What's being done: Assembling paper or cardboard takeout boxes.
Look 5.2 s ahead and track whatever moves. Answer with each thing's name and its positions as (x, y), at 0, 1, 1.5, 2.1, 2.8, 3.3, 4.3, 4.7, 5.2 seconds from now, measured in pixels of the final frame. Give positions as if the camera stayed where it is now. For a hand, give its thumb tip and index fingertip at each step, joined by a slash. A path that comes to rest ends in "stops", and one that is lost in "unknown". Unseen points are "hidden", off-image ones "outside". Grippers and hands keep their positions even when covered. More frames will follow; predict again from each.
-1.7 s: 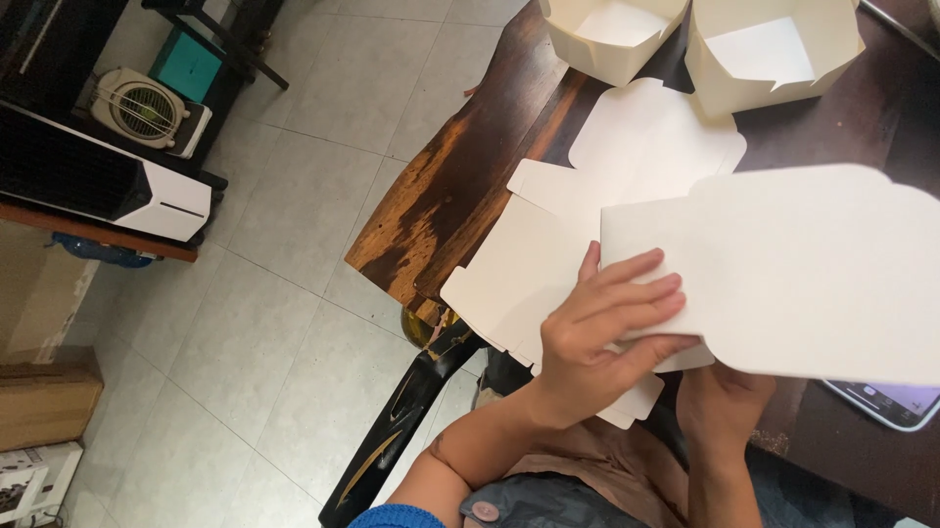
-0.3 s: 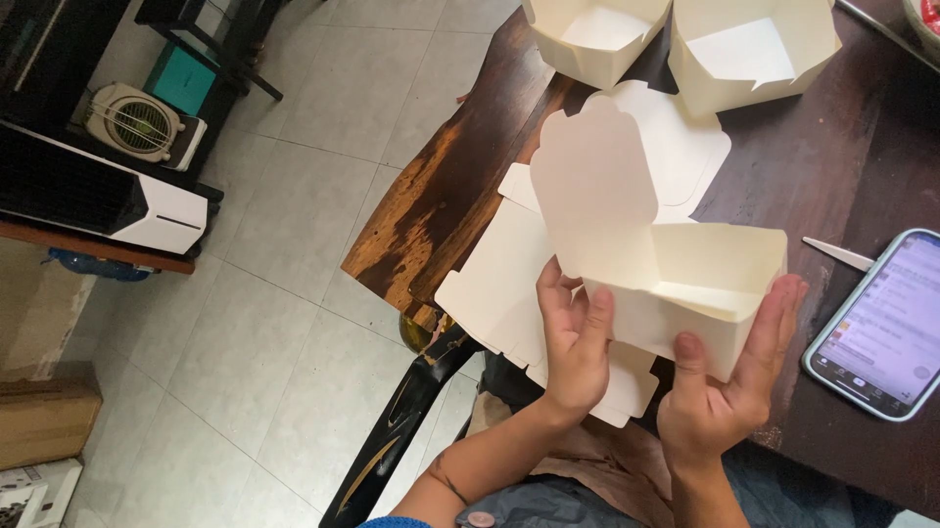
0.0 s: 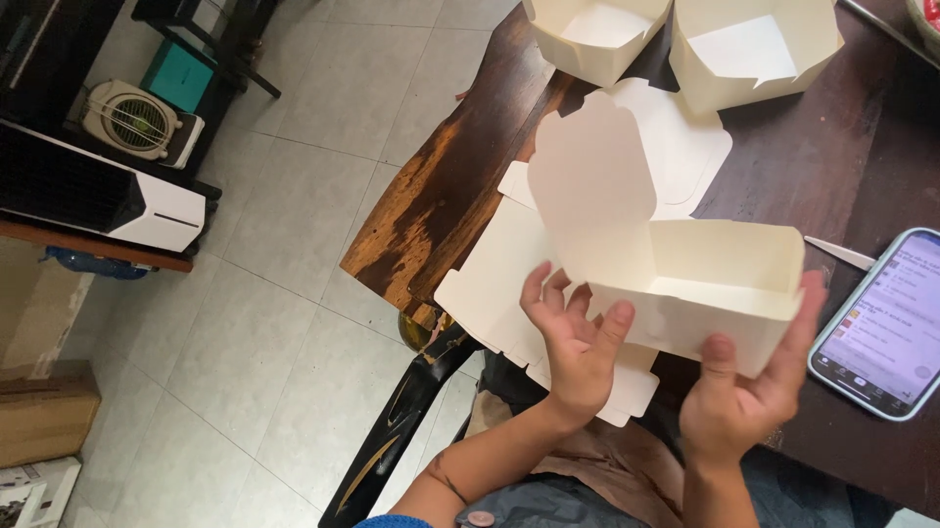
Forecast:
cream paper takeout box with open lid: (664, 271) (682, 264) (682, 251) (684, 245) (722, 239) (700, 238) (659, 257) stops
left hand: (625, 314)/(555, 260) (680, 361)/(650, 317) (660, 315)/(643, 288) (664, 316)/(649, 286) (687, 344)/(686, 315) (660, 310)/(647, 290) (659, 314)/(648, 311) (651, 310)/(636, 300) (665, 324)/(672, 307)
right hand: (722, 329)/(812, 288) (707, 338)/(815, 290) (691, 349)/(727, 349) (667, 345)/(712, 344) (736, 347)/(795, 348) (713, 337)/(766, 330) (710, 340)/(737, 320) (695, 344)/(727, 320) (688, 349)/(725, 311)

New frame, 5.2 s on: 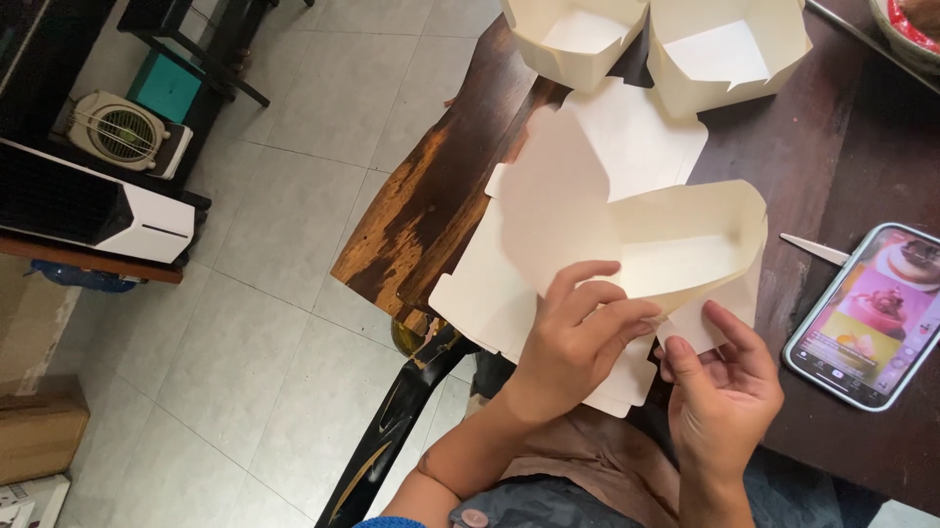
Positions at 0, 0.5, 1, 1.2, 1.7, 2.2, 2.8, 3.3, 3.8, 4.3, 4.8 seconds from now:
left hand: (646, 324)/(652, 307) (645, 330)/(648, 326) (642, 321)/(640, 318) (642, 317)/(641, 309) (663, 320)/(673, 304) (656, 328)/(665, 321) (660, 331)/(672, 312) (648, 326)/(652, 321) (653, 331)/(652, 322) (666, 339)/(655, 326) (663, 347)/(652, 333)
right hand: (671, 348)/(707, 310) (679, 360)/(716, 317) (671, 359)/(708, 314) (676, 365)/(706, 318) (667, 368)/(702, 325) (653, 365)/(695, 323) (648, 362)/(692, 317) (641, 366)/(685, 321) (648, 361)/(692, 319) (651, 365)/(690, 320) (651, 368)/(686, 324)

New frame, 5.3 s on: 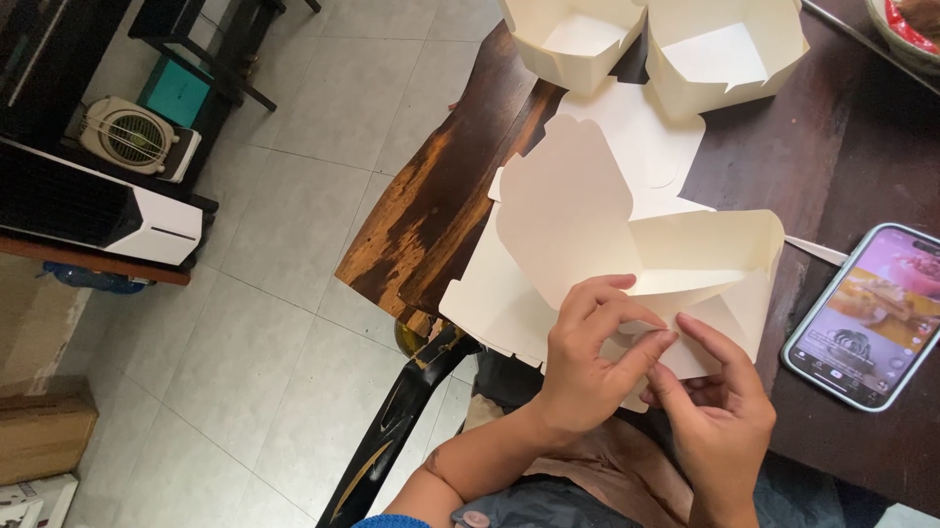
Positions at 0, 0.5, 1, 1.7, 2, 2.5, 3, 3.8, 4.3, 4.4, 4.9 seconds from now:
cream paper takeout box with open lid: (643, 267) (652, 271) (655, 277) (658, 276) (648, 276) (648, 273) (663, 289) (604, 135) outside outside (567, 19)
white die-cut paper box blank: (499, 286) (499, 286) (499, 286) (499, 286) (499, 286) (499, 286) (499, 286) (499, 286) (499, 286) (499, 286) (534, 249)
left hand: (666, 341)/(657, 333) (660, 349)/(659, 345) (660, 335)/(655, 325) (666, 336)/(669, 294) (650, 325)/(656, 305) (671, 357)/(662, 291) (663, 382)/(663, 326) (566, 305)/(512, 283) (548, 418)/(569, 342) (544, 421)/(571, 356) (547, 395)/(547, 370)
right hand: (650, 375)/(684, 325) (670, 372)/(711, 319) (653, 383)/(696, 321) (684, 393)/(781, 301) (692, 381)/(771, 299) (695, 369)/(772, 311) (683, 390)/(832, 293) (594, 261)/(678, 196) (545, 87)/(607, 5) (544, 91)/outside (581, 211)/(584, 173)

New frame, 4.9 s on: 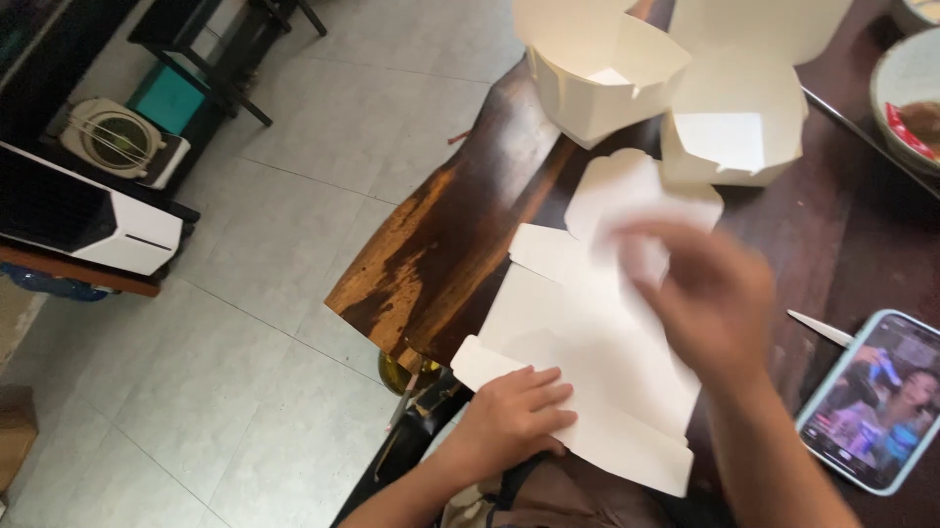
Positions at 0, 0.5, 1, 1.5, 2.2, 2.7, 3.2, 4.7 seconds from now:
white die-cut paper box blank: (595, 315) (818, 391) (714, 346) (641, 311) (667, 281) (696, 275) (750, 294) (799, 354)
left hand: (562, 444)/(564, 419) (601, 396)/(594, 389) (614, 421)/(595, 408) (554, 438)/(563, 395) (586, 345)/(599, 296) (632, 394)/(632, 360) (566, 351)/(572, 342) (613, 335)/(614, 315)
right hand: (627, 272)/(633, 235) outside (658, 454)/(642, 402) (643, 470)/(646, 408) (647, 351)/(678, 344) (654, 353)/(679, 323) (821, 418)/(853, 412) (681, 374)/(671, 363)

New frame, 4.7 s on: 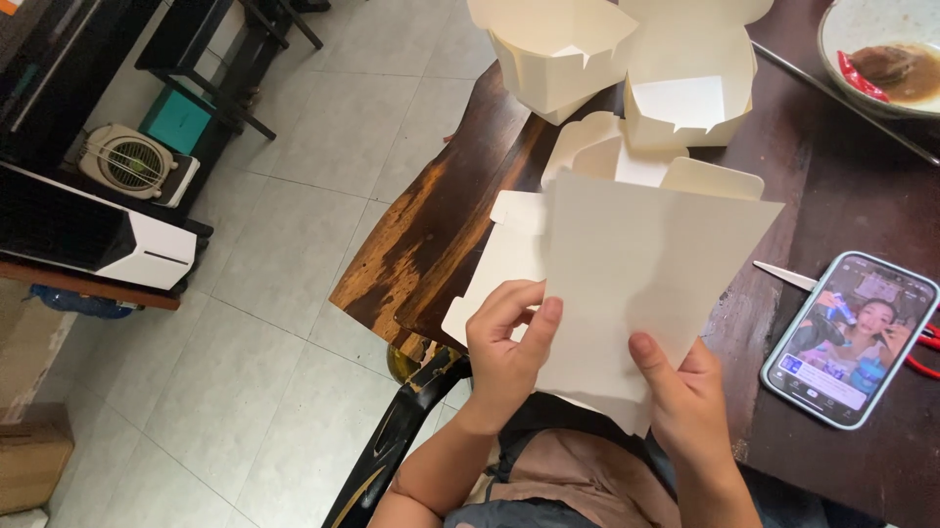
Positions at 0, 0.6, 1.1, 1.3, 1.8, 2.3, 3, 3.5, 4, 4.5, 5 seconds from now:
white die-cut paper box blank: (639, 279) (653, 273) (626, 322) (623, 311) (623, 313) (617, 304) (615, 318) (611, 319) (613, 316) (615, 309) (575, 320)
left hand: (559, 304)/(562, 287) (563, 342)/(565, 333) (532, 332)/(505, 346) (505, 359)/(481, 337) (552, 485)/(555, 375) (527, 364)/(515, 315) (534, 304)/(523, 245) (523, 289)/(524, 273) (554, 364)/(557, 309) (543, 436)/(576, 316) (514, 397)/(506, 362)
right hand: (642, 343)/(635, 335) (660, 349)/(848, 308) (630, 404)/(597, 352) (613, 396)/(590, 349) (627, 415)/(598, 347) (575, 358)/(605, 324) (579, 388)/(581, 333) (580, 404)/(580, 327) (598, 405)/(588, 339) (587, 380)/(600, 316) (692, 326)/(727, 282)

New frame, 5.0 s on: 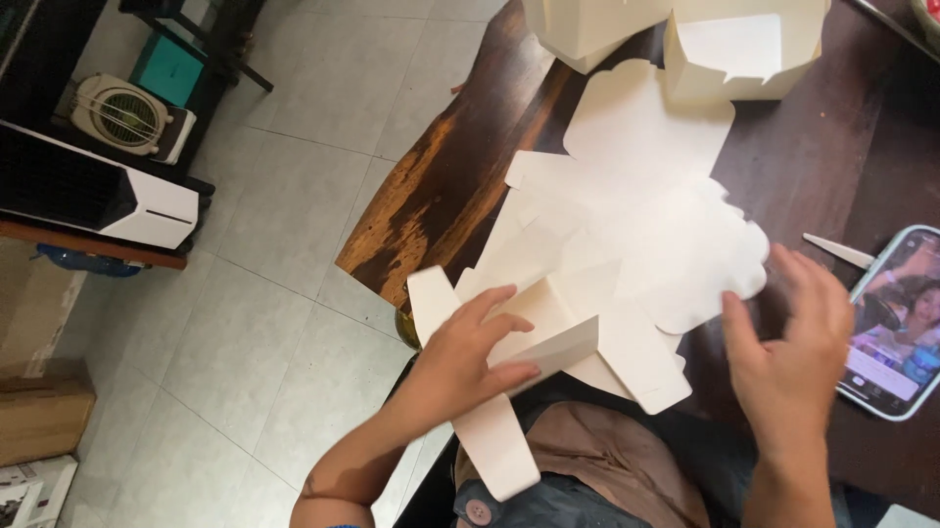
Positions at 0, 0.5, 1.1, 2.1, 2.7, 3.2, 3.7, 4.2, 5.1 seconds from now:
white die-cut paper box blank: (602, 293) (615, 288) (628, 297) (602, 272) (577, 254) (573, 271) (581, 281) (498, 257) (559, 277)
left hand: (534, 373)/(526, 336) (628, 454)/(605, 315) (592, 337)/(582, 273) (621, 342)/(617, 302) (584, 350)/(604, 295) (587, 365)/(593, 296) (598, 320)/(605, 300) (527, 293)/(523, 282) (588, 397)/(585, 320)
right hand: (732, 301)/(777, 252) (705, 202)/(731, 155) (708, 157)/(713, 120) (689, 209)/(702, 139) (662, 287)/(634, 233) (619, 297)/(639, 241) (624, 310)/(653, 255) (634, 321)/(639, 282) (678, 373)/(690, 326)

